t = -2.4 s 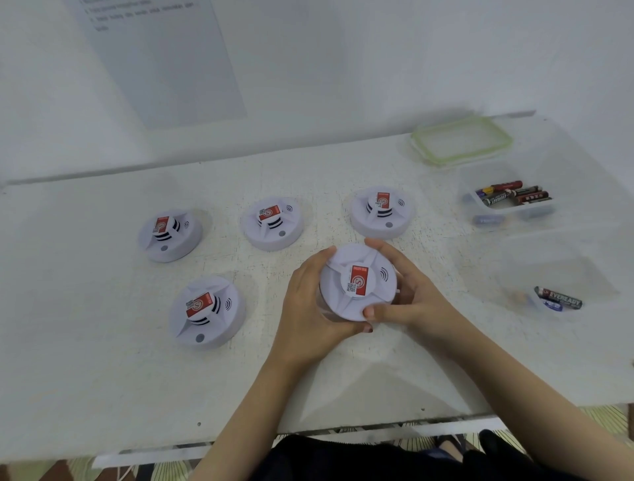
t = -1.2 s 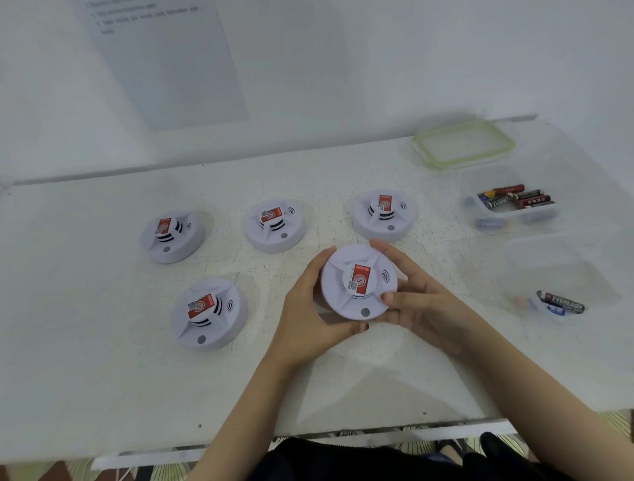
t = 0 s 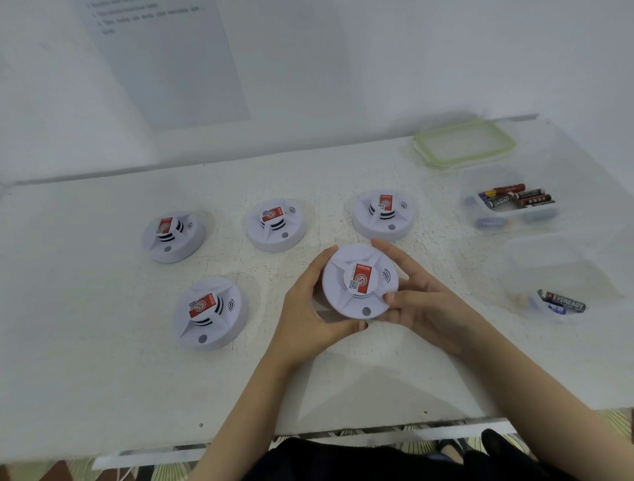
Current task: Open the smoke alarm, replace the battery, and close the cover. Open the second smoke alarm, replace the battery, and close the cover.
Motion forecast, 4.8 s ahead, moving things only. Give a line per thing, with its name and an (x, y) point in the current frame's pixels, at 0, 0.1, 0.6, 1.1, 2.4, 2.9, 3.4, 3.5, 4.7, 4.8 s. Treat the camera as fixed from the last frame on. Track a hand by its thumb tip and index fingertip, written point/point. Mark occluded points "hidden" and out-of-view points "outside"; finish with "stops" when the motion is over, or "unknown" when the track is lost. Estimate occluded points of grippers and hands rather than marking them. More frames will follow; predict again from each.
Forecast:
white round smoke alarm: (361, 281) (361, 280) (360, 281) (360, 280) (338, 291) (339, 297) (346, 292) stops
white round smoke alarm: (209, 311) (209, 311) (209, 311) (209, 311) (209, 311) (209, 311) (212, 314) (209, 317) (274, 319) (277, 323)
left hand: (365, 317)/(338, 250) (365, 316)/(336, 250) (366, 317)/(339, 251) (366, 316)/(339, 253) (349, 330)/(335, 266) (349, 336)/(312, 262) (242, 338)/(193, 285) (238, 340)/(191, 289) (282, 379)/(255, 279) (283, 380)/(259, 282)
right hand: (382, 300)/(367, 245) (382, 299)/(367, 246) (383, 299)/(368, 246) (381, 299)/(368, 246) (357, 303)/(350, 257) (359, 305)/(347, 264) (270, 317)/(256, 278) (255, 327)/(242, 279) (286, 375)/(255, 280) (287, 355)/(261, 282)

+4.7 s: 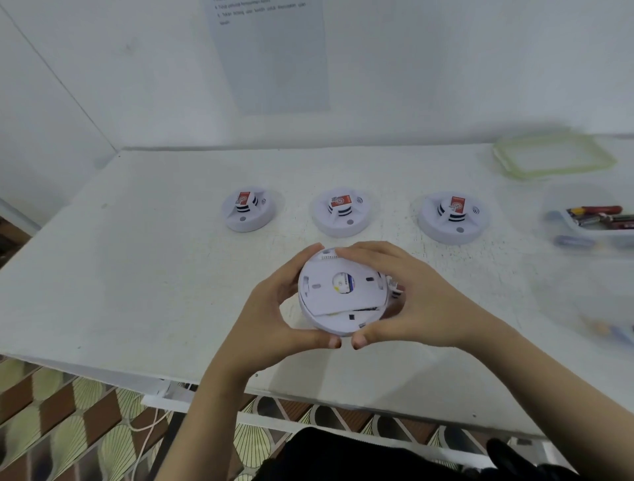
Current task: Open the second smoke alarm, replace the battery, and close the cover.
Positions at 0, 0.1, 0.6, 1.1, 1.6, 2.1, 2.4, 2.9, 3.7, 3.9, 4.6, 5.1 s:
white round smoke alarm: (343, 291) (345, 294) (347, 305) (348, 316) (342, 318) (268, 312) (225, 309) (321, 277) (589, 277) (628, 279) outside outside
white plastic alarm cover plate: (343, 285) (345, 289) (347, 299) (349, 310) (343, 314) (315, 290) (306, 290) (311, 290) (318, 291) stops
red AA battery: hidden hidden hidden hidden hidden (294, 317) (249, 299) (346, 273) outside outside outside outside
blue and yellow AA battery: hidden hidden hidden hidden hidden (282, 313) (238, 302) (333, 272) (596, 278) outside outside outside
left hand: (339, 347)/(326, 253) (339, 349)/(329, 256) (364, 363)/(336, 262) (362, 364)/(344, 274) (356, 364)/(337, 272) (298, 351)/(263, 277) (260, 344)/(211, 278) (351, 317)/(301, 237) (588, 329)/(561, 229) (631, 327)/(597, 232) outside outside
right hand: (350, 340)/(331, 252) (354, 323)/(335, 255) (350, 328)/(334, 268) (357, 341)/(330, 281) (355, 343)/(324, 278) (323, 316)/(311, 270) (313, 300)/(304, 267) (351, 282)/(332, 236) (620, 287)/(630, 260) outside outside outside

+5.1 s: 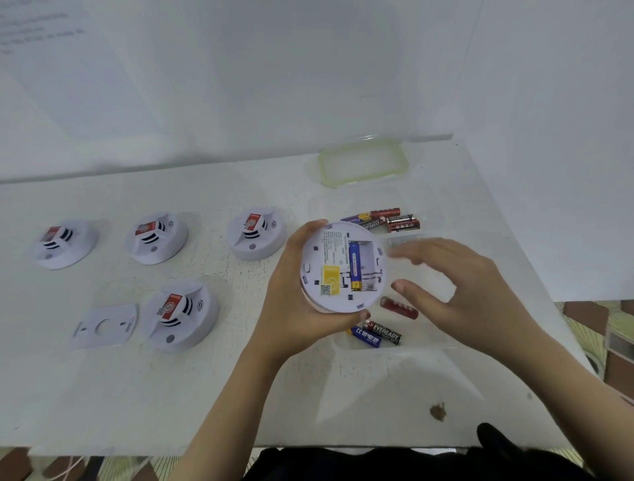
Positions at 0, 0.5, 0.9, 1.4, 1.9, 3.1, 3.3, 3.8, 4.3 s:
white round smoke alarm: (343, 267) (357, 276) (358, 281) (357, 283) (362, 281) (347, 273) (344, 274) (343, 263) (328, 227)
blue and yellow AA battery: (355, 266) (369, 277) (370, 280) (369, 282) (375, 280) (362, 270) (362, 271) (371, 257) (394, 300)
left hand: (367, 311)/(329, 224) (377, 317)/(347, 234) (379, 314)/(359, 234) (378, 320)/(345, 240) (383, 310)/(371, 233) (370, 317)/(337, 232) (368, 317)/(335, 235) (367, 302)/(331, 222) (358, 269)/(308, 194)
right hand: (397, 280)/(387, 255) (377, 295)/(367, 239) (376, 292)/(367, 245) (373, 302)/(363, 250) (378, 299)/(371, 249) (364, 285)/(358, 250) (368, 277)/(358, 251) (377, 267)/(364, 248) (396, 265)/(387, 264)

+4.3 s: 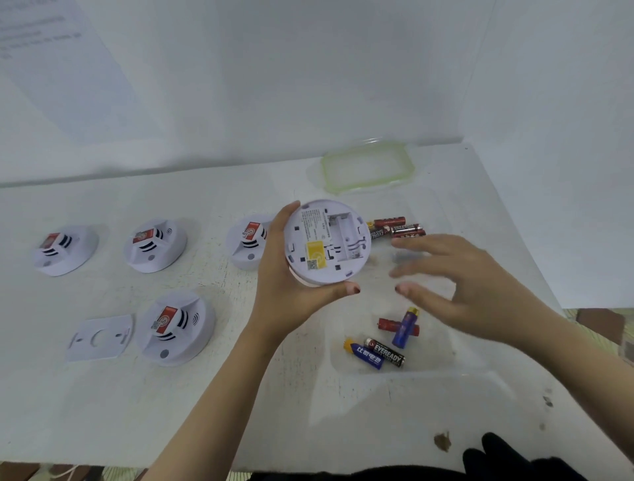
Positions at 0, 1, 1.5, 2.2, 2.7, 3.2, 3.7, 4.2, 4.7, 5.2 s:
white round smoke alarm: (327, 242) (331, 208) (337, 210) (336, 198) (333, 195) (332, 194) (336, 200) (338, 213) (325, 225) (298, 238)
red AA battery: (389, 221) (375, 219) (365, 185) (361, 194) (354, 188) (353, 188) (358, 193) (362, 207) (348, 208) (322, 223)
red AA battery with white lettering: (409, 233) (409, 233) (409, 233) (409, 233) (409, 233) (397, 231) (382, 180) (368, 177) (348, 234) (311, 234)
left hand: (358, 287)/(306, 206) (358, 236)/(312, 177) (360, 243)/(320, 180) (361, 234)/(319, 167) (359, 227)/(315, 161) (357, 226)/(313, 160) (363, 230)/(315, 168) (365, 246)/(316, 177) (353, 259)/(306, 191) (330, 275)/(269, 200)
right hand: (399, 284)/(389, 281) (377, 210)/(390, 216) (366, 180)/(364, 168) (369, 188)/(352, 165) (398, 219)/(391, 225) (386, 228)/(387, 228) (387, 177)/(388, 161) (375, 182)/(352, 157) (351, 245)/(332, 227) (314, 243)/(299, 179)

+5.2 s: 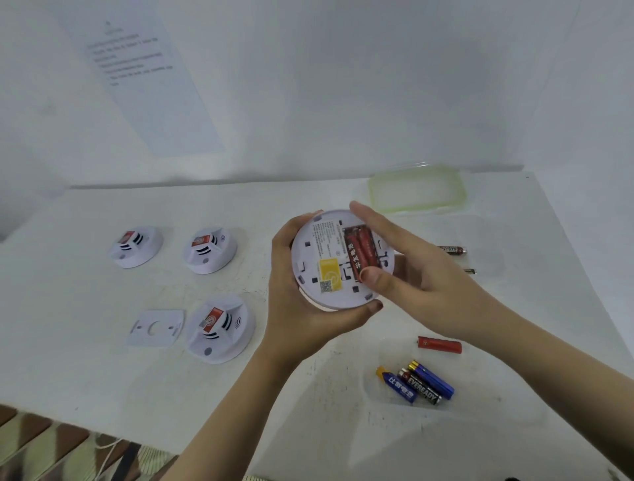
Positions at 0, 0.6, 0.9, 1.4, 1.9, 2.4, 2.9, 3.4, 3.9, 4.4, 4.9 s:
white round smoke alarm: (342, 259) (235, 258) (161, 271) (62, 322) (53, 319) (90, 318) (91, 319) (93, 320) stops
white plastic alarm cover plate: (157, 327) (157, 327) (157, 327) (173, 329) (173, 314) (138, 320) (135, 316) (137, 316) (134, 317) (136, 316) (142, 316)
red AA battery: (367, 247) (260, 246) (180, 260) (82, 316) (70, 313) hidden hidden hidden hidden hidden hidden
red AA battery with white lettering: (355, 257) (221, 252) (137, 264) (42, 319) (29, 316) hidden hidden hidden hidden hidden hidden
left hand: (370, 298)/(317, 220) (268, 297)/(219, 220) (184, 312)/(146, 227) (82, 354)/(57, 289) (65, 351)/(53, 290) (94, 359)/(93, 289) (92, 356)/(96, 287) (96, 355)/(97, 289) (100, 355)/(102, 287) (102, 355)/(94, 290) (111, 353)/(96, 294)
right hand: (358, 267)/(348, 204) (248, 267)/(243, 206) (176, 279)/(165, 222) (146, 354)/(169, 325) (127, 328)/(166, 324) (89, 339)/(115, 303) (85, 334)/(107, 300) (90, 333)/(109, 294) (87, 337)/(90, 291) (74, 336)/(98, 294) (70, 334)/(107, 294)

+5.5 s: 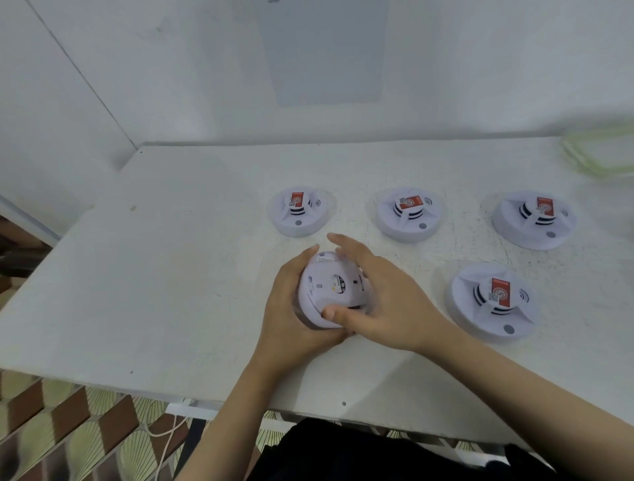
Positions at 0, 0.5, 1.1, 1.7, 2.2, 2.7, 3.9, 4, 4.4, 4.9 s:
white round smoke alarm: (333, 289) (353, 275) (342, 279) (343, 280) (344, 280) (343, 279) stops
left hand: (355, 321)/(313, 249) (366, 316)/(331, 249) (360, 309)/(317, 250) (360, 307)/(318, 250) (361, 306)/(320, 250) (362, 306)/(317, 247) (348, 321)/(319, 253) stops
right hand: (321, 312)/(328, 233) (371, 280)/(356, 220) (345, 311)/(349, 243) (348, 311)/(351, 247) (350, 312)/(352, 246) (350, 305)/(353, 244) (359, 302)/(357, 249) (359, 302)/(357, 248) (359, 303)/(357, 251) (357, 304)/(357, 255)

